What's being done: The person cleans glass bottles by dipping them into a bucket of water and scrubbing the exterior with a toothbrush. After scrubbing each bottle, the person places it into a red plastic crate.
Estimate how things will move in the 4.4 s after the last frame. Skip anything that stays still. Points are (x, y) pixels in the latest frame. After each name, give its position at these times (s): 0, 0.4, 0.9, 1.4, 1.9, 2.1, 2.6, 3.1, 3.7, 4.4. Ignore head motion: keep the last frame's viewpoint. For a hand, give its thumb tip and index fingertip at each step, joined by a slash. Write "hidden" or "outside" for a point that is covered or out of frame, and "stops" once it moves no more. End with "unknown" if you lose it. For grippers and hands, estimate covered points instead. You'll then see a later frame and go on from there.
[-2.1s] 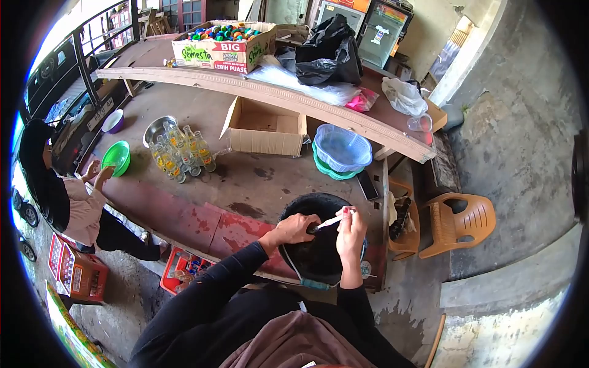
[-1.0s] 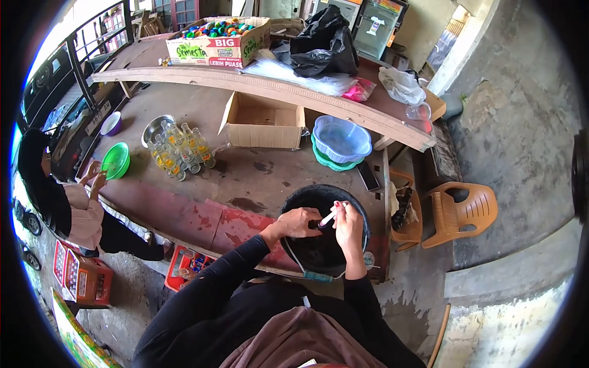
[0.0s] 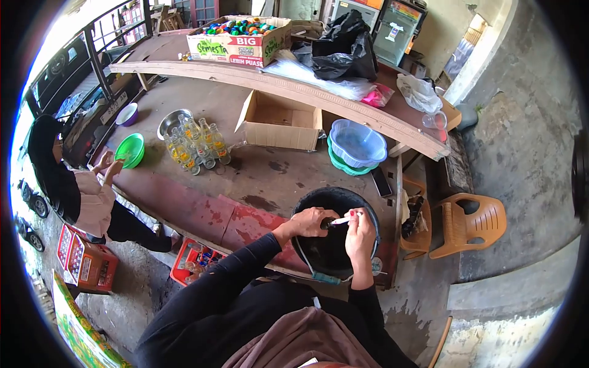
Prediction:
pink and white toothbrush: (340, 221) (335, 227) (334, 228) (337, 226) (342, 223) (338, 221) (336, 223) (339, 218) (339, 219) (375, 219)
right hand: (352, 210)/(350, 211) (341, 215)/(341, 218) (339, 218)/(337, 221) (341, 214)/(341, 222) (349, 211)/(349, 215) (345, 211)/(344, 215) (340, 214)/(339, 216) (347, 211)/(345, 213) (348, 212)/(346, 213) (395, 214)/(390, 216)

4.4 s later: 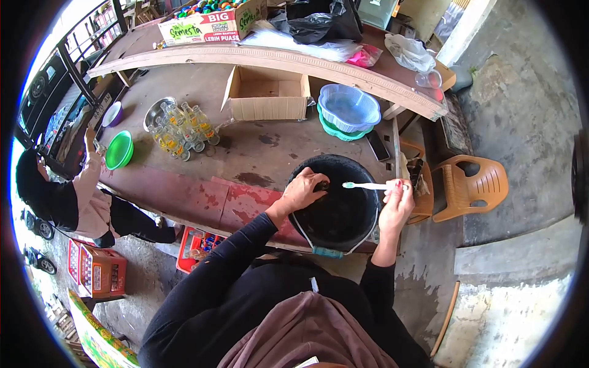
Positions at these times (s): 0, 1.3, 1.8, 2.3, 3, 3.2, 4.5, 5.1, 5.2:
pink and white toothbrush: (373, 186) (332, 191) (341, 190) (343, 196) (342, 195) (347, 188) (345, 174) (373, 165) (395, 166)
clear glass bottle with yellow label: (319, 187) (303, 193) (306, 200) (304, 200) (288, 192) (285, 191) (331, 202) (344, 200) (348, 191)
left hand: (325, 191)/(327, 178) (285, 203)/(286, 197) (283, 227)/(292, 220) (286, 206)/(280, 203) (244, 192)/(240, 193) (246, 193)/(241, 194) (341, 208)/(343, 186) (337, 217)/(341, 187) (331, 205)/(339, 175)
right hand: (394, 179)/(389, 182) (350, 204)/(348, 196) (354, 199)/(354, 197) (350, 203)/(351, 200) (353, 212)/(353, 205) (359, 207)/(359, 199) (337, 205)/(344, 192) (357, 200)/(366, 186) (372, 200)/(386, 185)

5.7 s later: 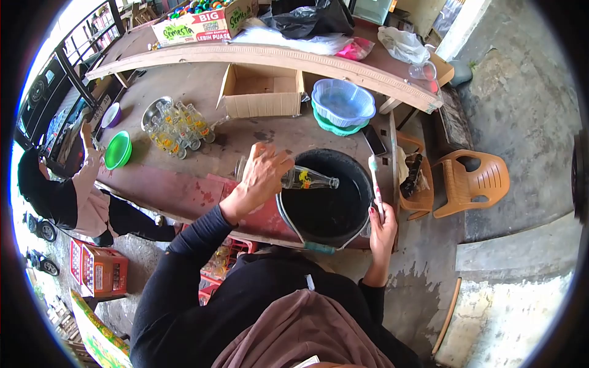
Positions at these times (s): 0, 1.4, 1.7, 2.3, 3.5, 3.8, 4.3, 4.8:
pink and white toothbrush: (376, 187) (333, 188) (341, 194) (370, 189) (331, 192) (321, 194) (323, 194) (316, 188)
clear glass bottle with yellow label: (290, 177) (297, 186) (307, 194) (326, 194) (310, 181) (302, 189) (295, 194) (291, 192)
left hand: (279, 178)/(291, 160) (307, 195)/(305, 178) (316, 199)/(311, 181) (324, 204)/(324, 184) (312, 197)/(311, 176) (307, 193)/(306, 179) (295, 199)/(295, 190) (283, 202)/(279, 195)
right hand: (371, 207)/(376, 202) (341, 199)/(340, 194) (347, 199)/(348, 198) (374, 204)/(376, 194) (336, 205)/(334, 195) (332, 209)/(329, 201) (338, 204)/(333, 193) (328, 201)/(324, 192)

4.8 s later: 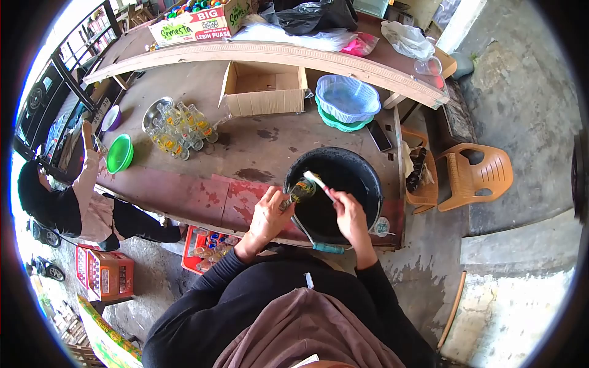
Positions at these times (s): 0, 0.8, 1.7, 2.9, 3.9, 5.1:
pink and white toothbrush: (324, 187) (339, 188) (336, 191) (316, 202) (328, 207) (334, 205)
clear glass bottle with yellow label: (299, 192) (304, 198) (310, 197) (299, 202) (302, 203) (306, 199)
left hand: (291, 203)/(287, 196) (295, 227)/(296, 223) (299, 213)/(296, 208) (296, 201)/(293, 191) (302, 197)/(298, 190) (304, 202)/(301, 189)
right hand: (336, 200)/(332, 191) (347, 197)/(345, 190) (346, 195)/(342, 189) (329, 211)/(324, 198) (336, 218)/(335, 205) (343, 215)/(339, 202)

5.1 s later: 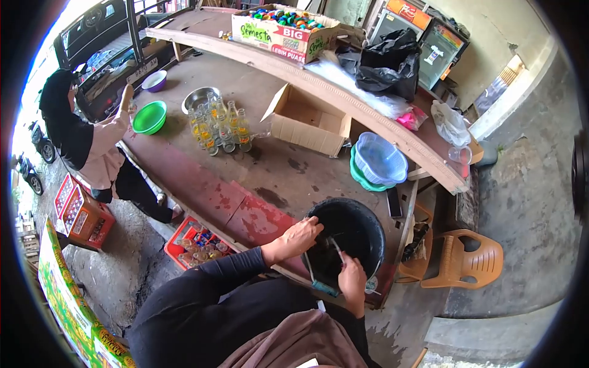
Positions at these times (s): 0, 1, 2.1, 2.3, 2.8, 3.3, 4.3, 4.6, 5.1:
pink and white toothbrush: (340, 252) (345, 242) (339, 244) (330, 239) (334, 243) (334, 243) (342, 243) (339, 246) (333, 243)
left hand: (315, 240)/(317, 228) (315, 229)/(304, 223) (311, 233)/(315, 225) (310, 232)/(315, 226) (312, 239)/(313, 228) (302, 251)/(308, 246) (313, 236)/(310, 228) (315, 236)/(317, 230) (316, 234)/(310, 226)
right hand: (345, 263)/(344, 250) (349, 254)/(349, 243) (344, 254)/(343, 240) (335, 253)/(335, 239) (339, 256)/(340, 243) (342, 259)/(341, 247) (347, 254)/(346, 243) (343, 257)/(342, 245) (337, 257)/(337, 242)

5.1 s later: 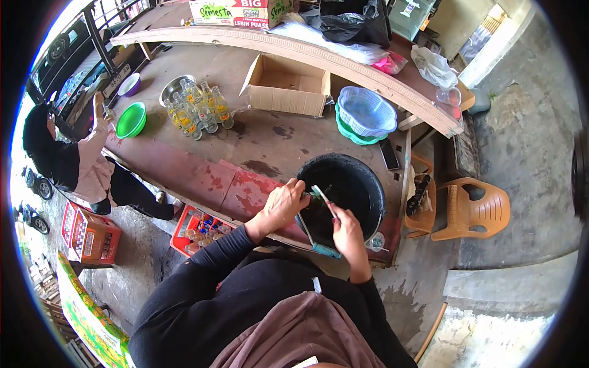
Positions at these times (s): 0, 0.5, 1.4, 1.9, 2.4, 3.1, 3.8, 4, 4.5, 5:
pink and white toothbrush: (328, 202) (326, 210) (323, 220) (335, 211) (326, 204) (345, 205) (331, 202) (351, 195) (350, 194) (343, 191)
clear glass bottle with yellow label: (309, 197) (309, 205) (310, 215) (311, 214) (309, 197) (307, 190) (309, 198) (314, 199) (313, 197) (305, 192)
left hand: (308, 195)/(300, 187) (308, 188)/(295, 189) (312, 196)/(299, 197) (306, 212)/(307, 204) (304, 192)/(298, 185) (279, 201)/(274, 196) (277, 224)/(279, 220) (278, 232)/(285, 225) (282, 224)/(287, 219) (277, 200)/(270, 197)
right hand: (335, 216)/(332, 200) (334, 228)/(331, 210) (331, 238)/(328, 222) (345, 221)/(340, 210) (333, 220)/(331, 205) (353, 217)/(351, 205) (339, 221)/(337, 206) (357, 213)/(356, 200) (356, 206)/(354, 194) (349, 209)/(349, 195)

